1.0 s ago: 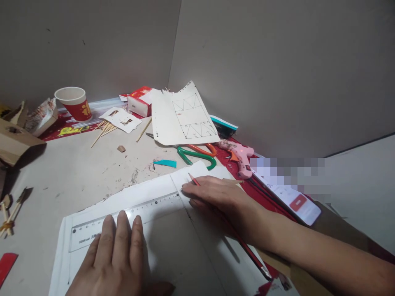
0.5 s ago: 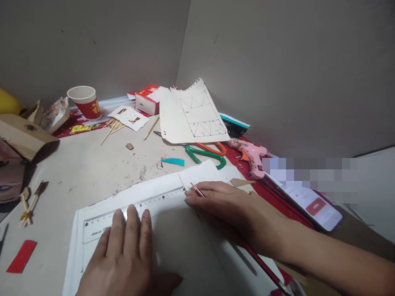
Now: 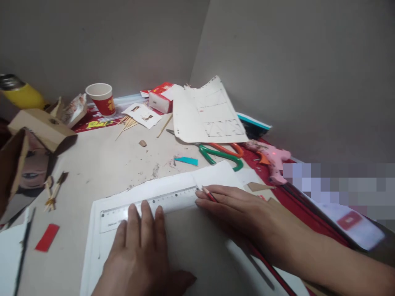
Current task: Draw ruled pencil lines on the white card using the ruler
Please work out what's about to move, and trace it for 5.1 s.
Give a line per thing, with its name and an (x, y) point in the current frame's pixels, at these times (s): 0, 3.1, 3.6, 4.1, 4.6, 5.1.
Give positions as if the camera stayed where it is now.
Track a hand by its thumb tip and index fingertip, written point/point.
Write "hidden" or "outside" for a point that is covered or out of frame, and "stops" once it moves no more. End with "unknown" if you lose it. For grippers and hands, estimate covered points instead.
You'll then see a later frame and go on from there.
clear plastic ruler: (150, 209) (149, 209) (150, 210) (151, 206) (152, 207) (183, 264)
red pencil: (250, 245) (308, 250) (333, 265) outside outside outside
left hand: (177, 266)/(159, 211) (171, 254)/(157, 211) (174, 258)/(159, 211) (177, 255)/(158, 206) (174, 258)/(155, 209) outside/(200, 284)
right hand: (221, 219)/(194, 203) (251, 204)/(223, 191) (245, 207)/(221, 189) (282, 230)/(254, 204) (297, 263)/(268, 230) (276, 287)/(253, 244)

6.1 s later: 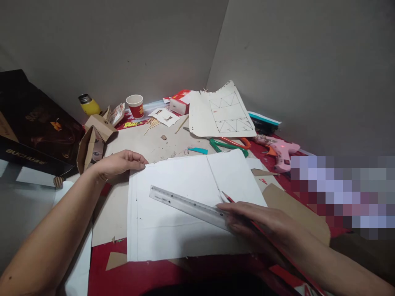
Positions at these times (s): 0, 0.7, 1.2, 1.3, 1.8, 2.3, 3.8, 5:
clear plastic ruler: (190, 207) (180, 183) (177, 171) (167, 174) (157, 172) (153, 177) stops
red pencil: (268, 240) (274, 206) (193, 121) (182, 124) (179, 130) (173, 132) (169, 133) (170, 134)
large white card: (190, 207) (195, 205) (202, 203) (200, 203) (191, 203) stops
left hand: (149, 168)/(150, 169) (148, 155)/(152, 157) (150, 154)/(153, 156) (149, 152)/(152, 157) (150, 152)/(151, 160) (150, 164)/(152, 162) (150, 170)/(151, 162) (152, 170)/(153, 162)
right hand: (232, 223)/(217, 208) (216, 187)/(213, 170) (165, 136)/(167, 129) (157, 138)/(160, 133) (154, 141)/(160, 138) (151, 147)/(158, 142) (149, 149)/(157, 145) (149, 150)/(157, 146)

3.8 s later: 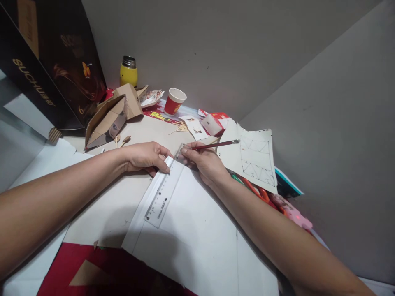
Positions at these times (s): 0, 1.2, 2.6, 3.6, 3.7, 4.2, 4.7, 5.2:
clear plastic ruler: (167, 186) (167, 185) (168, 183) (181, 167) (190, 158) (237, 165) (246, 201) (275, 237)
red pencil: (213, 146) (213, 147) (211, 144) (242, 138) (261, 133) (355, 160) (384, 210) outside
large white card: (196, 234) (199, 235) (196, 236) (196, 233) (195, 233) (193, 227) (182, 219) (145, 196)
left hand: (174, 175)/(176, 165) (174, 176)/(176, 166) (174, 174)/(174, 163) (174, 169)/(172, 166) (174, 168)/(172, 165) (173, 166)/(171, 163) (169, 155)/(169, 153) (155, 135)/(152, 138)
right hand: (180, 149)/(186, 149) (179, 151)/(186, 150) (179, 152)/(185, 148) (202, 134)/(208, 134) (216, 128)/(220, 127) (281, 138)/(288, 138) (299, 178)/(291, 174) (326, 194)/(310, 190)

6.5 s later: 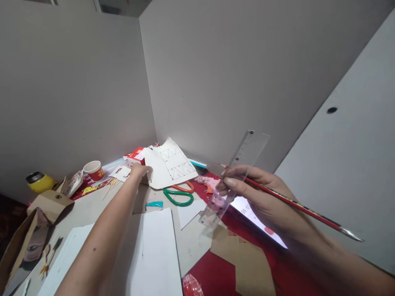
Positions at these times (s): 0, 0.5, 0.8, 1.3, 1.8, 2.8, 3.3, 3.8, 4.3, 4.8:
clear plastic ruler: (235, 179) (206, 188) (172, 198) (136, 213) (141, 220) (139, 218) stops
red pencil: (287, 201) (251, 185) (199, 183) (153, 195) (152, 201) (158, 214) (155, 213) (154, 215) (152, 214) (152, 211)
notebook sheet with triangle diagram: (169, 164) (118, 211) (98, 266) (99, 270) (99, 270) (99, 270) (99, 270) (99, 270) (97, 265) (100, 258)
left hand: (151, 161)/(147, 161) (99, 188)/(100, 188) (86, 226)/(80, 226) (125, 214)/(123, 208) (127, 200)/(121, 201) (123, 203)/(123, 196) (123, 202)/(124, 197) (118, 197)/(118, 192) (122, 258)/(125, 225) (124, 272)/(125, 232)
right hand: (223, 178)/(222, 176) (199, 175)/(201, 175) (163, 184)/(168, 184) (127, 211)/(137, 206) (129, 213)/(133, 208) (138, 223)/(141, 215) (140, 224)/(141, 217) (140, 224)/(140, 217) (140, 224)/(140, 217) (138, 221)/(139, 214)

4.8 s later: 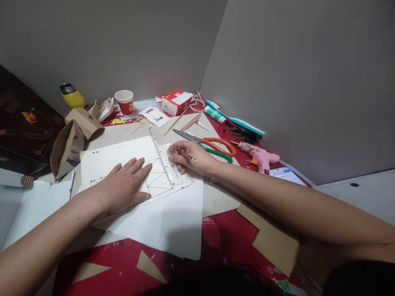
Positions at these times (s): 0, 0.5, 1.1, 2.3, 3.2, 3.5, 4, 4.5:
clear plastic ruler: (167, 158) (188, 130) (193, 132) (188, 114) (185, 109) (208, 83) (203, 94) (153, 167)
red pencil: (185, 155) (220, 132) (226, 136) (234, 138) (222, 123) (254, 116) (257, 120) (215, 165)
large white card: (148, 218) (148, 218) (140, 208) (149, 208) stops
notebook sheet with triangle diagram: (128, 177) (123, 164) (116, 153) (116, 153) (120, 148) (134, 144) (161, 171) (160, 197)
left hand: (148, 193)/(149, 165) (143, 172)/(141, 150) (168, 188)/(163, 162) (140, 157)/(140, 159) (83, 145)/(79, 137) (78, 146)/(77, 132) (113, 166)/(114, 158) (114, 158)/(111, 142)
right hand: (168, 159)/(169, 153) (188, 134)/(192, 127) (193, 136)/(199, 129) (197, 127)/(196, 122) (188, 116)/(190, 113) (210, 101)/(214, 98) (212, 108)/(212, 106) (176, 161)/(173, 161)

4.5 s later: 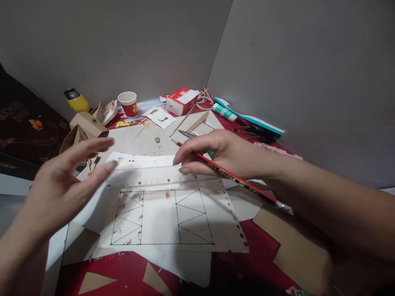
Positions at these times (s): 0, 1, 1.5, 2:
clear plastic ruler: (157, 176) (156, 184) (156, 184) (159, 183)
red pencil: (228, 174) (210, 188) (208, 188) (210, 183)
left hand: (116, 167)/(113, 148) (127, 182)/(131, 181) stops
right hand: (183, 169)/(179, 168) (184, 183)/(183, 183) (183, 182)/(183, 183) (187, 177)/(184, 176)

